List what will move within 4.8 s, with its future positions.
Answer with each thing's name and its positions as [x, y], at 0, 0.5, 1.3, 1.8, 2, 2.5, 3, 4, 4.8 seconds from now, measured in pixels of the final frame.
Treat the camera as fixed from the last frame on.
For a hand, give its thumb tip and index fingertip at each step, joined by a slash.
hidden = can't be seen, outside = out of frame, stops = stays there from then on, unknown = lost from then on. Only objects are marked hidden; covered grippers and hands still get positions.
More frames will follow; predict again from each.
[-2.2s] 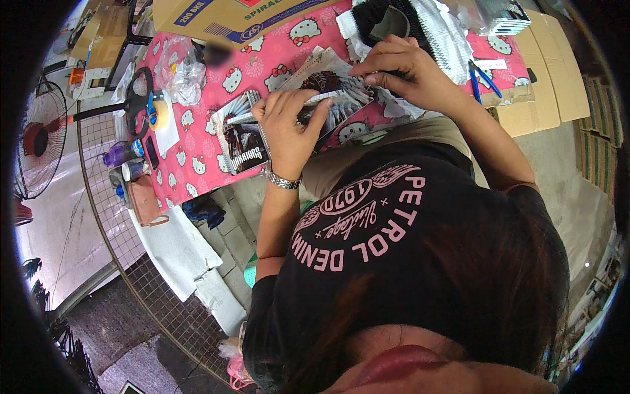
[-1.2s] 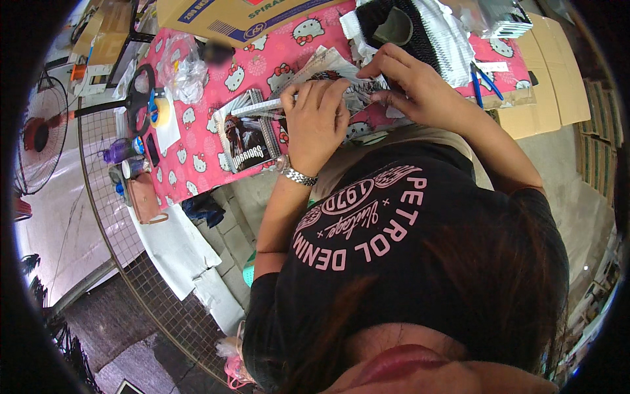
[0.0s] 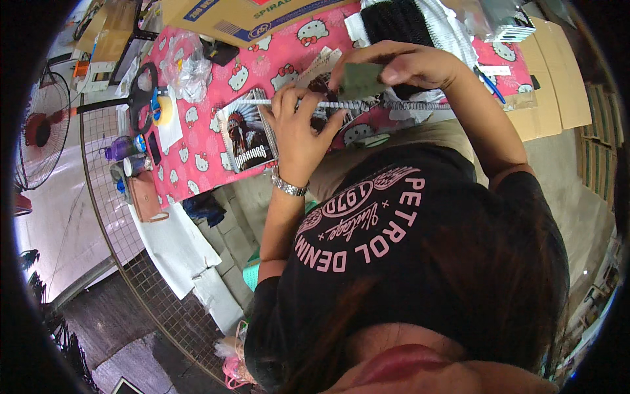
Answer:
green rubber pad: [362, 79] [349, 83] [322, 82] [311, 80] [305, 83] [329, 43] [398, 31] stops
blue-handled pliers: [488, 84] [488, 84] [488, 84] [488, 84] [488, 84] [488, 84] [479, 80] [294, 129] [414, 45]
Warriors notebook: [305, 104] [299, 101] [308, 106] [311, 106] [314, 106] [317, 96] [307, 80] [306, 75] [240, 118]
black spiral coil: [399, 105] [388, 103] [362, 98] [350, 96] [339, 96] [319, 84] [299, 63] [302, 62] [241, 116]
left hand: [338, 113]/[321, 98] [337, 111]/[313, 92] [308, 105]/[292, 91] [303, 102]/[289, 90] [285, 103]/[274, 92] [278, 97]/[270, 90] [269, 102]/[263, 96] [280, 110]/[277, 104] [205, 139]/[201, 128]
right hand: [372, 96]/[340, 85] [367, 102]/[330, 88] [342, 87]/[310, 76] [337, 90]/[312, 77] [325, 91]/[299, 80] [339, 59]/[325, 41] [478, 83]/[490, 70] [320, 137]/[299, 107] [425, 66]/[420, 37]

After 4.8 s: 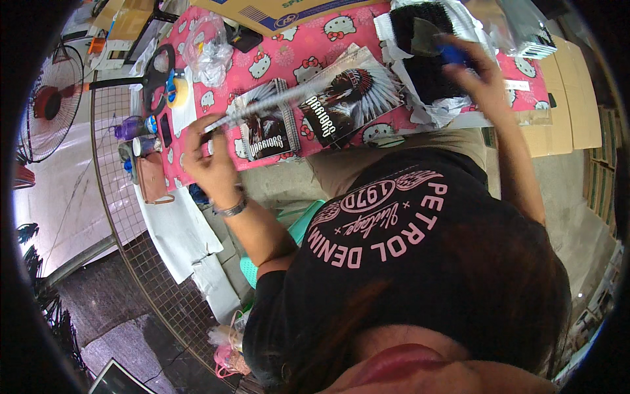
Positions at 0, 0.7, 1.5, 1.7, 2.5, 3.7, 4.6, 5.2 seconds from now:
green rubber pad: [426, 37] [426, 37] [426, 37] [426, 37] [426, 37] [416, 43] [378, 82] [366, 77]
blue-handled pliers: [451, 53] [525, 106] stops
Warriors notebook: [266, 105] [264, 120] stops
Warriors notebook: [346, 97] [346, 97] [346, 97] [349, 94] [330, 86] stops
black spiral coil: [266, 104] [282, 116] hidden hidden hidden hidden hidden hidden
black spiral coil: hidden hidden hidden hidden [411, 84] [419, 104] [423, 117] [415, 111]
left hand: [225, 124]/[222, 113] [263, 123]/[248, 107] [307, 72]/[301, 63] [335, 69]/[332, 61] [342, 90]/[339, 80] [346, 94]/[344, 80] [363, 106]/[348, 87] [358, 101]/[337, 82]
right hand: [451, 74]/[448, 45] [462, 43]/[465, 33] [472, 20]/[465, 10] [452, 13]/[444, 2] [402, 80]/[386, 70] [422, 64]/[410, 42] [395, 92]/[372, 80] [383, 87]/[360, 73]

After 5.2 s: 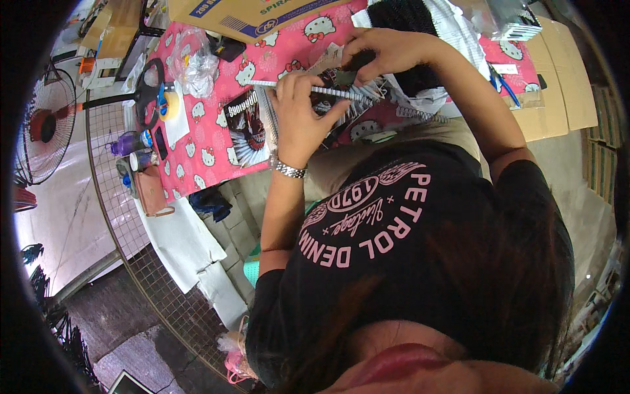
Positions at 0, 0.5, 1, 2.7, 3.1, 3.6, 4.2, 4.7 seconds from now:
green rubber pad: [345, 77] [335, 72] [343, 74] [404, 28] stops
blue-handled pliers: [500, 83] [500, 83] [500, 83] [496, 87] [312, 118] [312, 129] [484, 82] [492, 83]
Warriors notebook: [310, 91] [316, 99] [325, 102] [314, 76] [309, 72] [304, 72] [248, 129] [252, 127]
black spiral coil: [399, 106] [381, 98] [368, 96] [314, 57] [310, 59] [308, 59] [272, 121] [271, 120]
left hand: [340, 102]/[317, 84] [324, 99]/[302, 86] [330, 101]/[306, 87] [281, 98]/[272, 90] [282, 104]/[279, 96] [282, 107]/[275, 98] [234, 161]/[232, 160] [234, 147]/[228, 146]
right hand: [362, 86]/[339, 74] [347, 84]/[324, 73] [352, 81]/[327, 75] [491, 87]/[499, 76] [329, 122]/[308, 99] [306, 127]/[298, 119] [486, 60]/[489, 50] [430, 31]/[436, 26]

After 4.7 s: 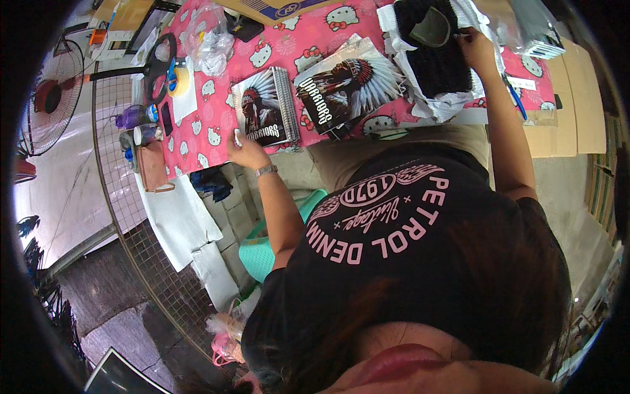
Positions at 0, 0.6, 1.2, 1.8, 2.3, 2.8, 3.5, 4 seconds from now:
green rubber pad: [430, 28] [430, 28] [430, 28] [430, 28] [430, 28] [425, 32] [376, 66] [375, 62]
Warriors notebook: [348, 87] [347, 82] [322, 71] [322, 72] [325, 71] [328, 70] [328, 71] [325, 74]
black spiral coil: hidden hidden hidden [404, 74] [398, 78] [416, 90] [420, 96] [420, 98]
left hand: [241, 129]/[236, 127] [328, 57]/[324, 49] [351, 72]/[357, 53] [357, 77]/[358, 64] [361, 78]/[364, 63] [364, 84]/[365, 73] [357, 83]/[346, 71] [357, 86]/[342, 69]
right hand: [453, 33]/[460, 29] [469, 13]/[462, 12] [379, 100]/[379, 57] [397, 71]/[384, 61] [387, 83]/[381, 58] [420, 39]/[424, 20] [397, 74]/[365, 58] [395, 78]/[366, 63]

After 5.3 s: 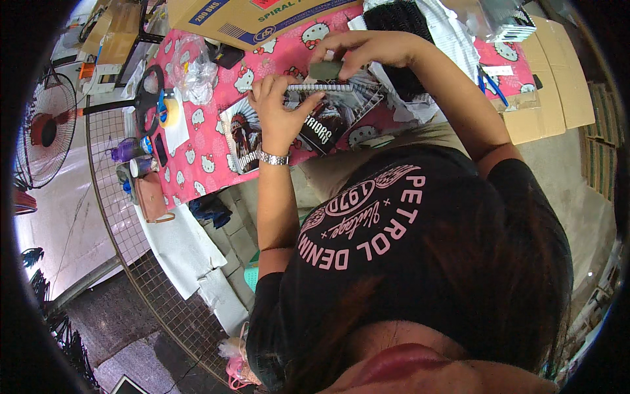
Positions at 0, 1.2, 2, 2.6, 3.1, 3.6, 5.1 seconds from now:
green rubber pad: [325, 71] [309, 79] [387, 27] stops
blue-handled pliers: [488, 83] [488, 83] [488, 78] [483, 77] [396, 108] [309, 137] [488, 79]
Warriors notebook: [317, 100] [321, 105] [310, 84] [305, 93] [316, 85] [307, 89] [249, 130]
black spiral coil: [354, 88] [335, 91] [313, 61] [312, 67] [316, 68] [313, 71] [270, 124]
left hand: [319, 96]/[296, 82] [295, 98]/[277, 87] [278, 103]/[278, 100] [286, 111]/[279, 103] [289, 114]/[284, 107] [291, 118]/[287, 108] [250, 137]/[233, 127]
right hand: [351, 82]/[320, 71] [330, 81]/[300, 74] [484, 74]/[493, 61] [475, 88]/[481, 64] [401, 118]/[383, 82] [322, 146]/[307, 122] [425, 35]/[431, 29]

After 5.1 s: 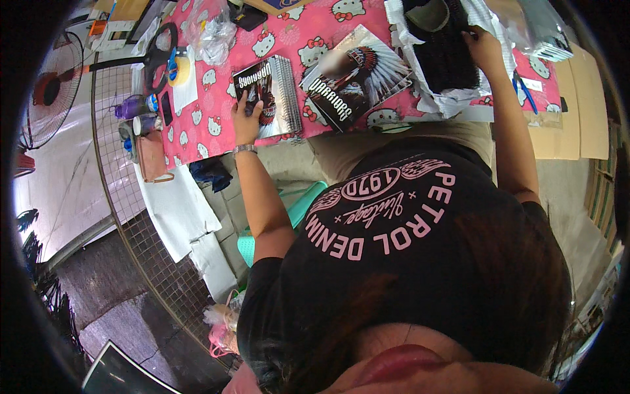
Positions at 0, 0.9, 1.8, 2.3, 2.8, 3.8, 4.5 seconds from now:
Warriors notebook: [356, 79] [365, 73] [367, 69] [361, 74] [356, 75] [355, 80] [349, 87]
black spiral coil: hidden hidden hidden [410, 67] [411, 77] [392, 67] [431, 94]
left hand: [262, 103]/[245, 91] [320, 46]/[318, 40] [344, 70]/[347, 56] [353, 74]/[350, 64] [357, 77]/[352, 67] [371, 78]/[367, 63] [365, 84]/[341, 71]
right hand: [461, 31]/[468, 26] [489, 21]/[482, 14] [389, 100]/[387, 56] [395, 65]/[382, 54] [393, 75]/[378, 61] [386, 73]/[379, 56] [418, 29]/[419, 9]

